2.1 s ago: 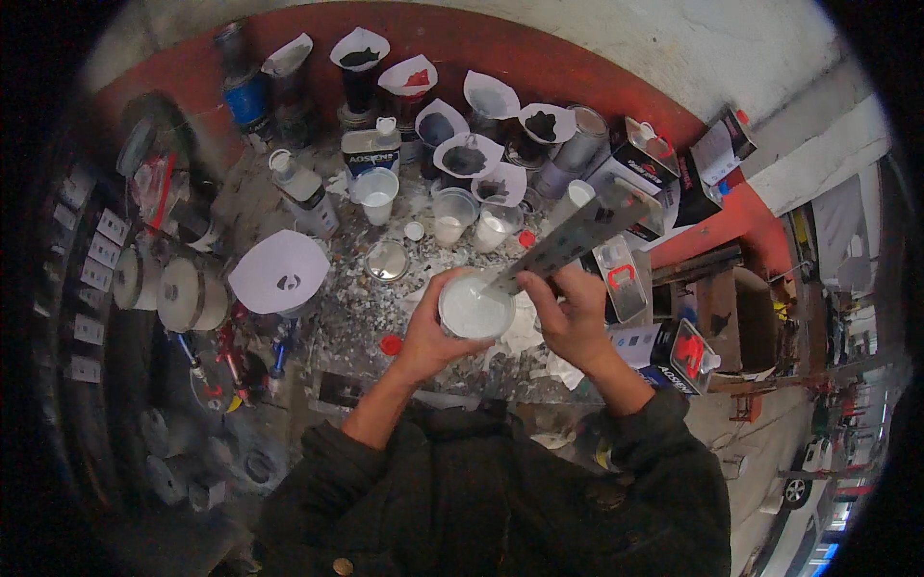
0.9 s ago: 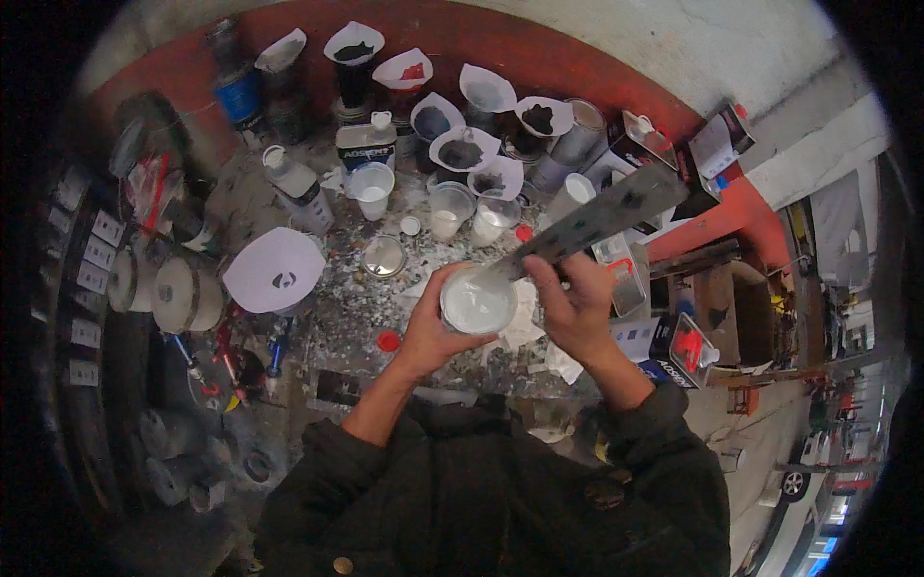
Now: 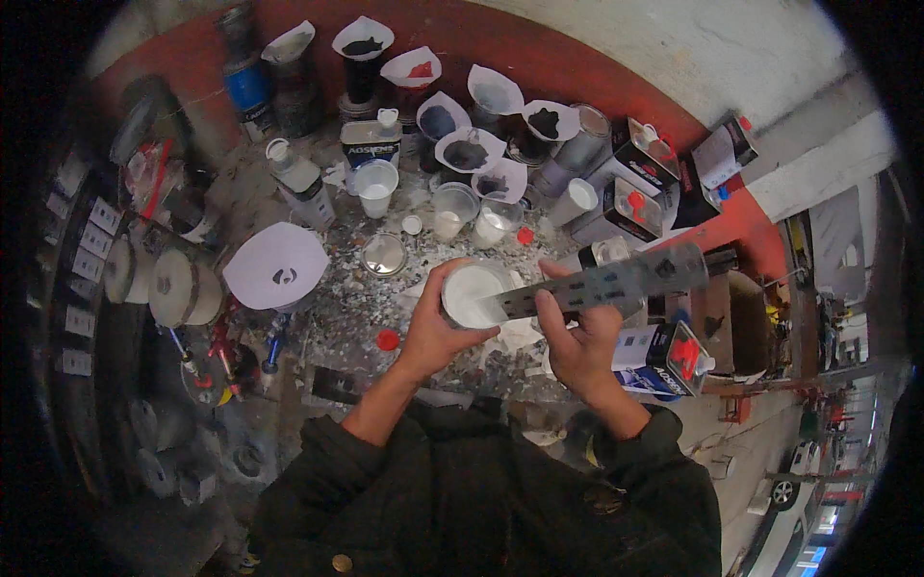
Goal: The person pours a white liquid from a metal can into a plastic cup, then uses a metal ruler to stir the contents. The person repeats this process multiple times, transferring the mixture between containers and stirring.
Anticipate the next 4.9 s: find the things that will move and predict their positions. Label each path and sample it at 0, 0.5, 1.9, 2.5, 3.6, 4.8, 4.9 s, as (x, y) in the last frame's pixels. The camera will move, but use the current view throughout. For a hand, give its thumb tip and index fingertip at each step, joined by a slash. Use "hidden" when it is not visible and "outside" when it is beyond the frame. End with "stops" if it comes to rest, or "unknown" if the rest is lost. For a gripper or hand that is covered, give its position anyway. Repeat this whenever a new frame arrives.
plastic cup of white paint: (478, 296) (491, 310) (505, 309) (518, 299) (511, 289) (491, 300) (492, 276)
metal mixing ruler: (595, 286) (663, 246) (664, 224) (727, 162) (689, 211) hidden hidden
left hand: (498, 334)/(466, 261) (495, 356)/(492, 269) (493, 363)/(523, 267) (529, 350)/(527, 266) (524, 333)/(498, 252) (517, 338)/(496, 258) (501, 312)/(492, 241)
right hand: (538, 294)/(543, 274) (605, 260)/(614, 225) (608, 292)/(607, 292) (670, 226)/(668, 216) (627, 245)/(619, 218) (645, 263)/(651, 255) (614, 246)/(615, 235)

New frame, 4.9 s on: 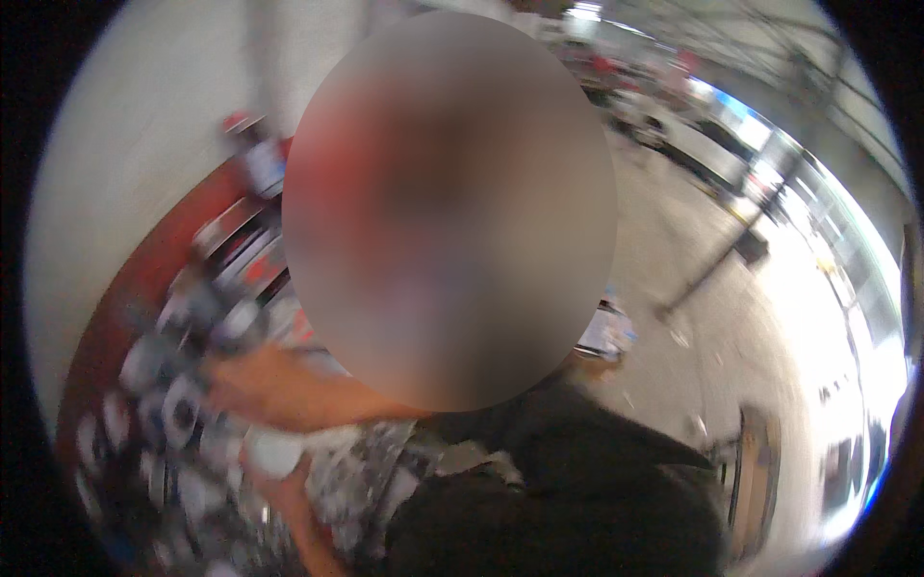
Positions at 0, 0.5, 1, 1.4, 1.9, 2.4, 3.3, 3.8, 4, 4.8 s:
plastic cup of white paint: (274, 452) (287, 437) (301, 421) (329, 448) hidden hidden (297, 429) (323, 439) (330, 441) (293, 469)
metal mixing ruler: hidden (206, 303) (248, 342) (250, 343) (206, 371) (251, 338) (212, 346) (261, 349) (265, 323) (264, 395)
left hand: (305, 456)/(247, 439) (330, 415)/(275, 382) (326, 423)/(279, 393) (368, 462)/(296, 432) (325, 419)/(275, 392) (319, 420)/(273, 395) (323, 428)/(275, 403) (367, 443)/(301, 410) (367, 454)/(304, 424) (331, 471)/(266, 458)
right hand: (221, 405)/(222, 387) (248, 377)/(256, 351) (313, 411)/(324, 392) (290, 443)/(296, 417) (269, 432)/(274, 409) (294, 407)/(304, 389) (270, 418)/(285, 395) (323, 443)/(323, 425) (289, 415)/(315, 399) (288, 463)/(283, 450)

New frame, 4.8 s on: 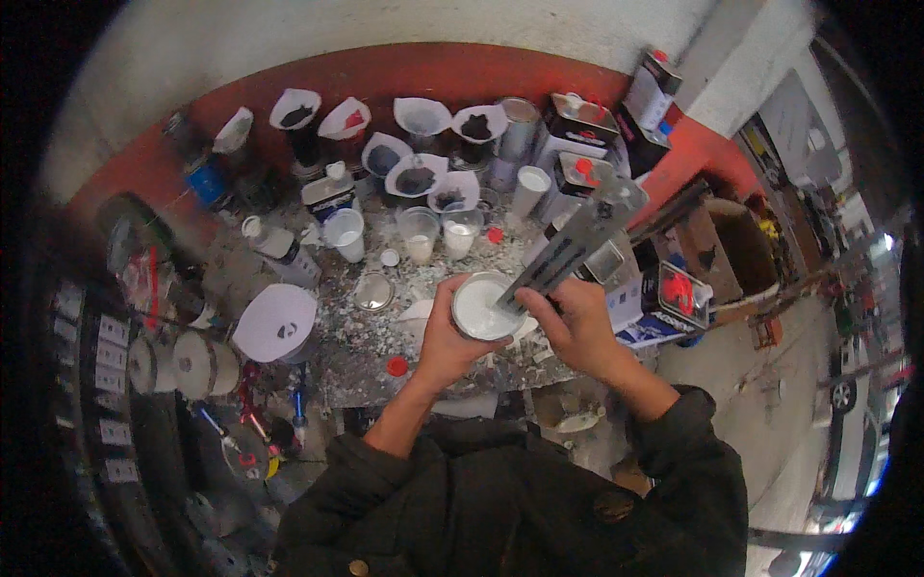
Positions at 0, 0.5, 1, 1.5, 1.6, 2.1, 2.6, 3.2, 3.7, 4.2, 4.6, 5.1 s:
plastic cup of white paint: (487, 307) (433, 318) (392, 337) (343, 360) (323, 368) (248, 373) (245, 389) (295, 377) (423, 349) (439, 331) (439, 323) (457, 297)
metal mixing ruler: (570, 245) (497, 236) (428, 242) (332, 250) (317, 246) (301, 166) (309, 191) (330, 183) (350, 295) (349, 263) (359, 262) (400, 234)
silver-topped metal can with red handle: (599, 261) (599, 261) (599, 261) (599, 261) (599, 261) (599, 261) (599, 261) (599, 261) (599, 261) (572, 256) (563, 250) (562, 280)
left hand: (512, 341)/(474, 277) (467, 344)/(414, 289) (428, 361)/(367, 312) (383, 378)/(315, 341) (364, 382)/(297, 350) (285, 384)/(223, 362) (282, 396)/(218, 376) (332, 391)/(267, 359) (452, 376)/(406, 324) (467, 358)/(422, 309) (462, 351)/(420, 309) (480, 321)/(440, 279)
right hand: (521, 302)/(526, 291) (454, 306)/(461, 297) (406, 322)/(409, 311) (332, 332)/(337, 321) (311, 342)/(317, 334) (312, 133)/(315, 155) (298, 198)/(303, 207) (348, 134)/(343, 154) (462, 305)/(460, 263) (565, 294)/(612, 270) (564, 279)/(605, 244) (590, 327)/(618, 243)

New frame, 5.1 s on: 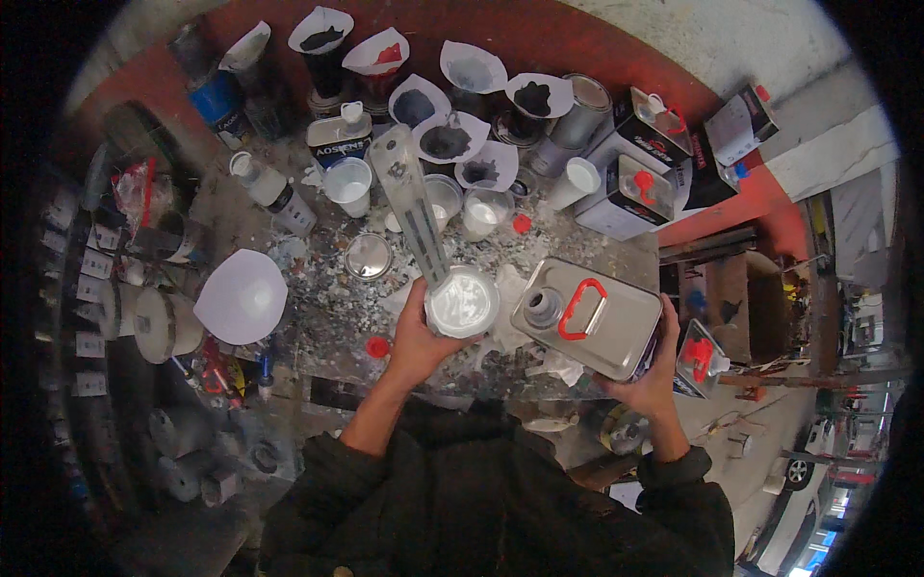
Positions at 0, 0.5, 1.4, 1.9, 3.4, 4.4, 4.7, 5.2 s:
plastic cup of white paint: (462, 301) (471, 304) (470, 299) (474, 299) (460, 329) (278, 390) (273, 390) (234, 373)
metal mixing ruler: (413, 209) (434, 203) (433, 201) (417, 205) (378, 206) (234, 340) (106, 306) (129, 285)
silver-topped metal can with red handle: (588, 319) (580, 326) (585, 321) (585, 319) (589, 272) stops
left hand: (481, 337)/(448, 274) (489, 336)/(459, 278) (489, 332)/(460, 273) (495, 331)/(462, 274) (475, 372)/(444, 303) (328, 426)/(250, 354) (319, 424)/(243, 355) (278, 403)/(203, 343)
right hand: (599, 376)/(662, 295) (601, 382)/(644, 288) (607, 378)/(643, 275) (600, 367)/(659, 284) (662, 367)/(682, 353) (254, 431)/(241, 408) (174, 426)/(160, 398) (160, 381)/(143, 346)

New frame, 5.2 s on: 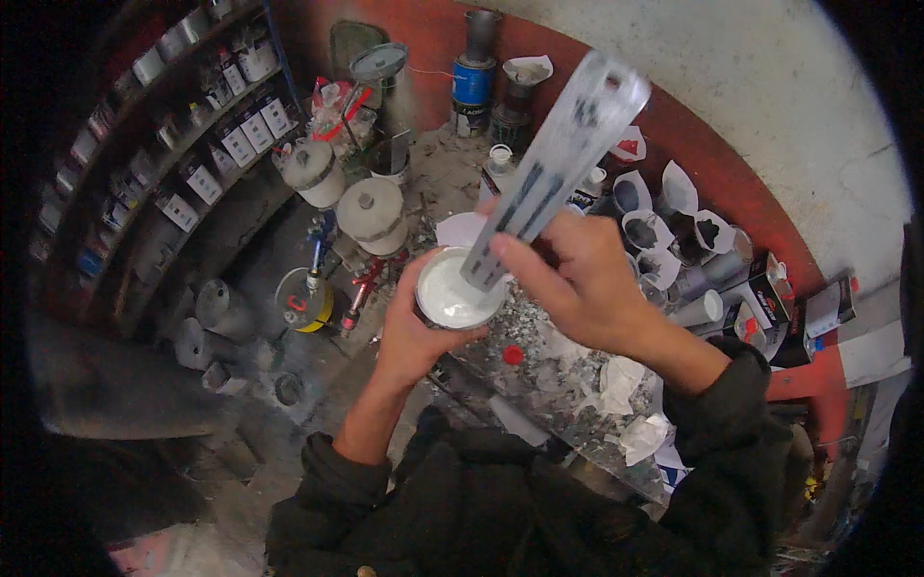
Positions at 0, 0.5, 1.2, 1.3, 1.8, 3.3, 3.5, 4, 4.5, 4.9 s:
plastic cup of white paint: (461, 288) (440, 251) (435, 239) (437, 238) (438, 241) (565, 277) (604, 332) (603, 343) (603, 345) (592, 347)
metal mixing ruler: (552, 170) (496, 128) (634, 152) (636, 153) (636, 158) (640, 171) (680, 239) (667, 257) (665, 253) (653, 254)
blue, black and white metal can with red handle: (670, 469) hidden hidden hidden hidden (720, 469) (724, 470) (759, 454) stops
red screw cap: (739, 467) (739, 467) (739, 467) (739, 467) (739, 467) (739, 467) (739, 467) (739, 467) (746, 382) (730, 363)
left hand: (486, 332)/(444, 251) (469, 293)/(427, 220) (454, 273)/(427, 212) (453, 272)/(428, 213) (450, 273)/(428, 214) (568, 313)/(559, 244) (602, 368)/(599, 295) (603, 378)/(603, 308) (603, 382)/(599, 310) (598, 383)/(590, 313)
right hand: (505, 239)/(493, 208) (480, 181)/(488, 167) (646, 137)/(642, 116) (644, 143)/(641, 121) (643, 149)/(641, 126) (707, 482)/(701, 486) (717, 479)/(716, 491) (744, 479)/(760, 477) (737, 382)/(745, 375) (724, 368)/(730, 356)

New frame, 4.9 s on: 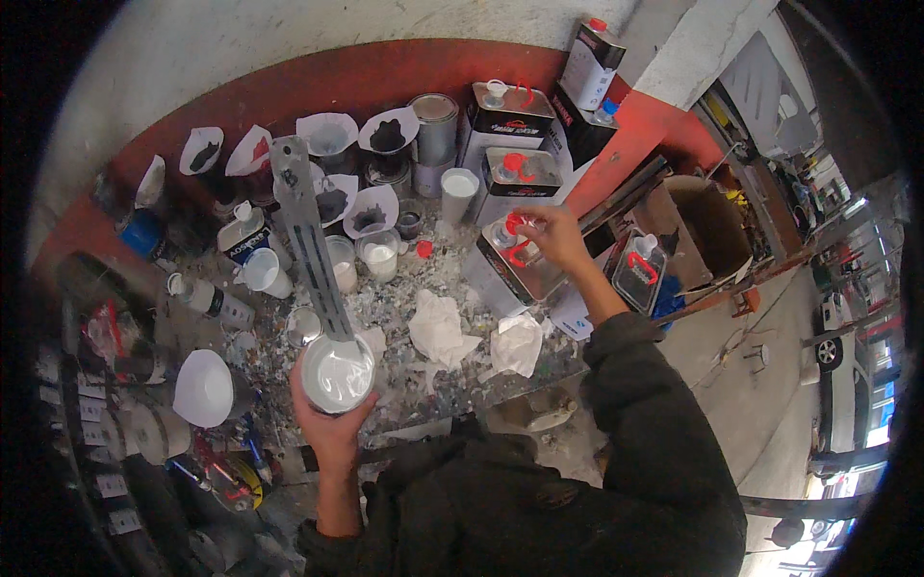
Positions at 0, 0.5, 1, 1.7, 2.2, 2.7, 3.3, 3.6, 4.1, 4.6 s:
plastic cup of white paint: (338, 374) (346, 363) (347, 363) (346, 362) (342, 348) (351, 346) (394, 345) (414, 337) (428, 336) (427, 335)
metal mixing ruler: (310, 241) (333, 231) (344, 230) (337, 234) (324, 224) (340, 226) (418, 238) (446, 235) (469, 231) (468, 230)
blue, black and white metal can with red handle: (632, 277) (632, 277) (632, 277) (632, 277) (632, 277) (644, 281) (647, 289) (642, 303) (510, 335) (467, 337)
left hand: (374, 395)/(311, 348) (378, 387)/(319, 339) (380, 389)/(321, 336) (381, 386)/(320, 333) (371, 374)/(318, 325) (382, 373)/(328, 320) (426, 370)/(372, 321) (443, 363)/(392, 312) (452, 364)/(404, 311) (450, 360)/(403, 308)
right hand: (520, 227)/(516, 211) (518, 218)/(522, 212) (526, 223)/(520, 208) (519, 218)/(536, 223) (582, 316)/(620, 323) (606, 294)/(665, 316) (652, 302)/(714, 288) (656, 347)/(726, 278) (595, 378)/(608, 272) (584, 371)/(547, 275)

